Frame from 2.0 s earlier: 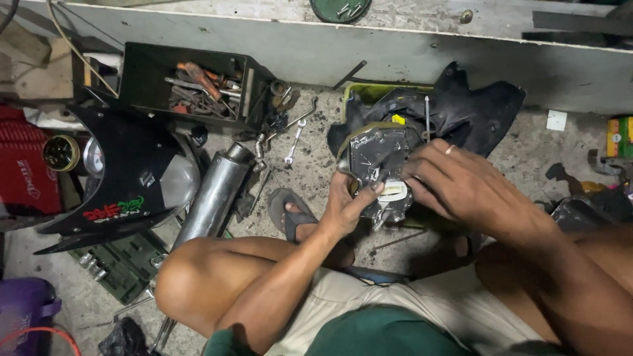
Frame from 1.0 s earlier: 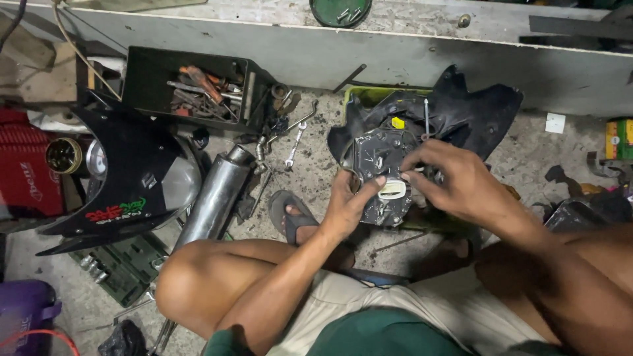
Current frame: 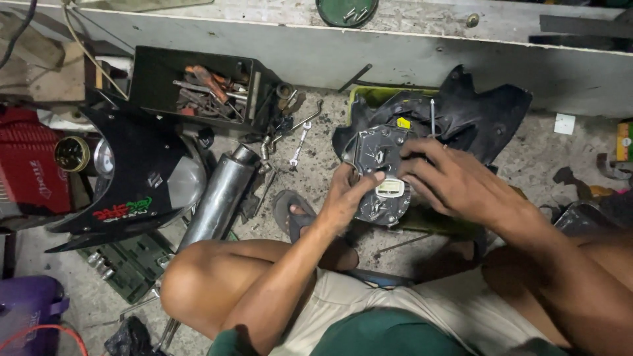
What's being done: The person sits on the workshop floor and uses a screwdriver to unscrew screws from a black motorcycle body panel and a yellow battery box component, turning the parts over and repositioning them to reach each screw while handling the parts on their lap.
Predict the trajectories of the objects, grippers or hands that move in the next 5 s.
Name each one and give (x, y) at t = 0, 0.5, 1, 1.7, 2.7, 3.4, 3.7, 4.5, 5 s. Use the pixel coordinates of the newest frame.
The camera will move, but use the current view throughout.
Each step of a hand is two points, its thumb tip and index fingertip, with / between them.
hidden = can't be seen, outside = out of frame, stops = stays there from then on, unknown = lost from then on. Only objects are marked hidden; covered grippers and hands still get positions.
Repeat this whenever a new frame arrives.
yellow and grey plastic housing with white connector: (380, 174) (380, 174) (382, 177) (386, 179) (383, 183) (389, 187) (388, 188) (391, 192) (375, 173)
left hand: (384, 176)/(379, 168) (379, 165)/(372, 164) (380, 171)/(372, 172) (383, 190)/(379, 173) (390, 191)/(382, 177) (392, 199)/(383, 186) (392, 198)/(384, 187) (400, 203)/(390, 185) (370, 177)/(368, 172)
right hand: (411, 178)/(406, 171) (422, 169)/(409, 164) (426, 174)/(420, 164) (422, 198)/(414, 192) (412, 197)/(406, 189) (416, 201)/(411, 187) (415, 200)/(408, 190) (416, 205)/(424, 193) (461, 146)/(473, 147)

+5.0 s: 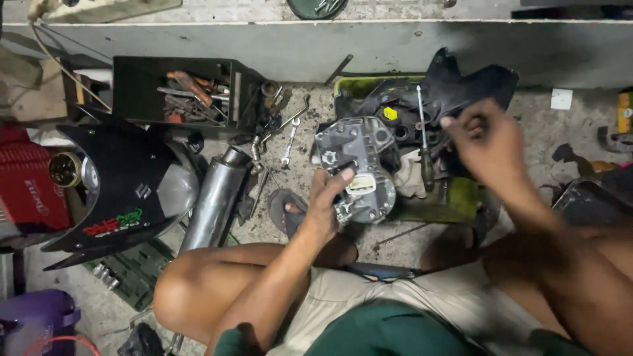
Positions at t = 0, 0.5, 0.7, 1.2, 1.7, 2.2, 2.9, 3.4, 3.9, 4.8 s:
yellow and grey plastic housing with white connector: (356, 168) (343, 173) (341, 172) (342, 172) (340, 168) (317, 150) (323, 157) (320, 158) (314, 152) (324, 157)
long screwdriver with black handle: (423, 136) (420, 142) (423, 144) (419, 144) (435, 129) (432, 162) (440, 173) (434, 179) (422, 185) (431, 181)
left hand: (350, 174)/(350, 167) (357, 162)/(346, 162) (350, 162)/(344, 162) (347, 160)/(344, 159) (344, 165)/(334, 150) (325, 166)/(315, 142) (334, 172)/(319, 142) (333, 167)/(321, 145) (340, 167)/(309, 144) (334, 165)/(331, 163)
right hand: (445, 131)/(458, 131) (423, 163)/(434, 153) (427, 168)/(432, 152) (421, 164)/(427, 148) (435, 141)/(437, 137) (479, 201)/(460, 151) (498, 204)/(486, 163) (484, 210)/(470, 174) (472, 236)/(447, 193) (476, 210)/(461, 188)

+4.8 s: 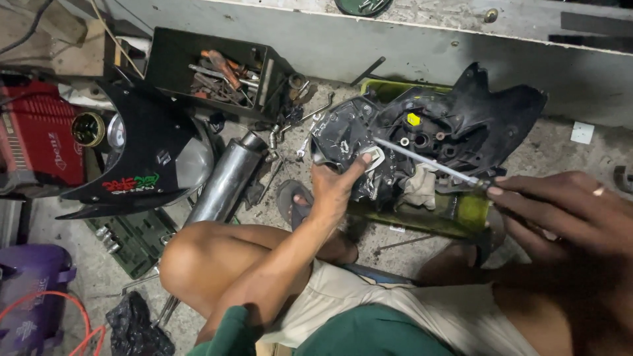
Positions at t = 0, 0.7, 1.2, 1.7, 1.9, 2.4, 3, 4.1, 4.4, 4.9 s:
yellow and grey plastic housing with white connector: (356, 149) (349, 147) (340, 148) (336, 146) (333, 146) (327, 145) (327, 146) (322, 145) (324, 146) (321, 141)
long screwdriver with black handle: (470, 179) (467, 184) (451, 191) (460, 183) (460, 187) (454, 188) (457, 178) (441, 189) (434, 195) (430, 189)
left hand: (365, 159)/(361, 157) (371, 163)/(351, 142) (363, 165)/(324, 134) (354, 165)/(334, 138) (354, 168)/(334, 140) (354, 171)/(328, 142) (354, 171)/(317, 137) (344, 161)/(310, 129) (342, 168)/(309, 132) (340, 162)/(308, 126)
right hand: (505, 222)/(494, 196) (506, 229)/(489, 200) (490, 228)/(486, 202) (494, 222)/(491, 189) (494, 223)/(492, 195) (497, 219)/(490, 200) (506, 228)/(507, 197) (479, 242)/(483, 231) (484, 251)/(464, 235) (460, 234)/(460, 206)

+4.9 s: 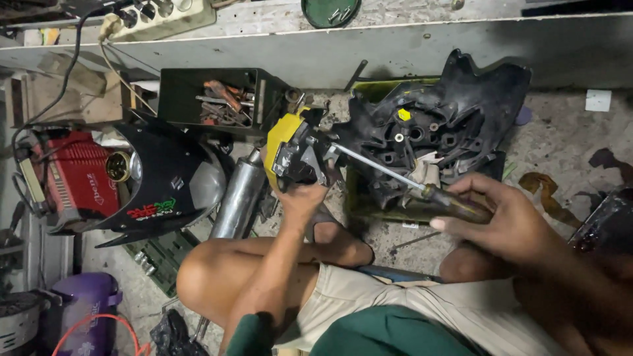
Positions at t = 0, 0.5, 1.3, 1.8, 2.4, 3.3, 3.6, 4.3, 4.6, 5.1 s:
yellow and grey plastic housing with white connector: (300, 151) (303, 149) (296, 157) (330, 163) (354, 183) (365, 178) (369, 185) (368, 191) (374, 194) (371, 195)
long screwdriver with black handle: (413, 184) (418, 188) (402, 207) (444, 174) (448, 157) (456, 152) (447, 153) (447, 165) (434, 152) (432, 153)
left hand: (322, 168)/(285, 139) (332, 170)/(300, 141) (324, 171)/(310, 159) (326, 166)/(324, 146) (358, 197)/(361, 169) (376, 196)/(375, 179) (375, 197)/(374, 184) (389, 197)/(375, 191) (384, 191)/(364, 206) (385, 203)/(377, 196)
right hand: (447, 225)/(446, 197) (475, 215)/(447, 197) (436, 251)/(425, 215) (471, 228)/(460, 200) (462, 196)/(452, 182) (414, 200)/(433, 193) (406, 198)/(427, 192) (400, 199)/(423, 204) (402, 200)/(423, 198) (400, 201)/(417, 195)

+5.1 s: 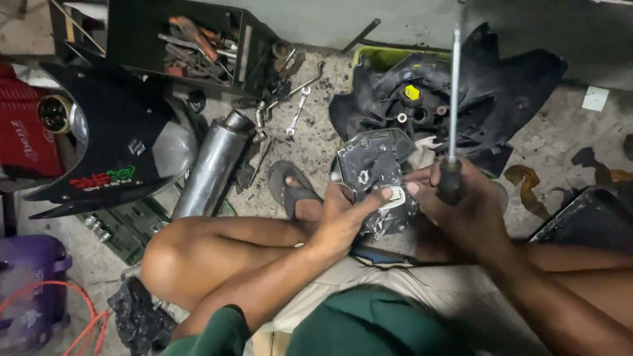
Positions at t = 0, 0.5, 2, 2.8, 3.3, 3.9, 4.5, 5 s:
yellow and grey plastic housing with white connector: (378, 181) (401, 165) (395, 170) (391, 172) (360, 142) (355, 142) (350, 140) (349, 139)
long screwdriver with black handle: (453, 138) (440, 119) (460, 134) (451, 138) (465, 187) (463, 188) (459, 190) (457, 200)
left hand: (397, 194)/(385, 183) (391, 169)/(397, 150) (398, 186)/(380, 142) (395, 187)/(379, 146) (370, 157)/(344, 125) (368, 158)/(334, 119) stops
right hand: (409, 190)/(429, 185) (403, 171)/(414, 157) (427, 188)/(440, 172) (435, 182)/(442, 162) (493, 230)/(482, 197) (494, 231)/(476, 198) (490, 253)/(468, 199) (483, 244)/(471, 202)

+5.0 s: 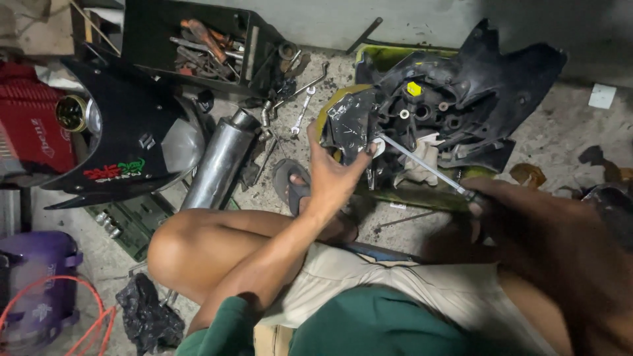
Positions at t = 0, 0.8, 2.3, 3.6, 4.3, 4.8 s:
yellow and grey plastic housing with white connector: (351, 131) (370, 141) (322, 130) (365, 143) (358, 144) (368, 156)
long screwdriver with black handle: (457, 187) (459, 192) (451, 171) (497, 165) (490, 180) (473, 184)
left hand: (372, 151)/(334, 116) (379, 167)/(358, 125) (342, 141)/(323, 115) (372, 162)/(367, 135) (366, 165)/(352, 132) (374, 175)/(363, 146)
right hand: (484, 229)/(471, 189) (512, 252)/(477, 195) (503, 241)/(477, 180) (424, 169)/(417, 152) (419, 176)/(427, 189) (423, 195)/(410, 185)

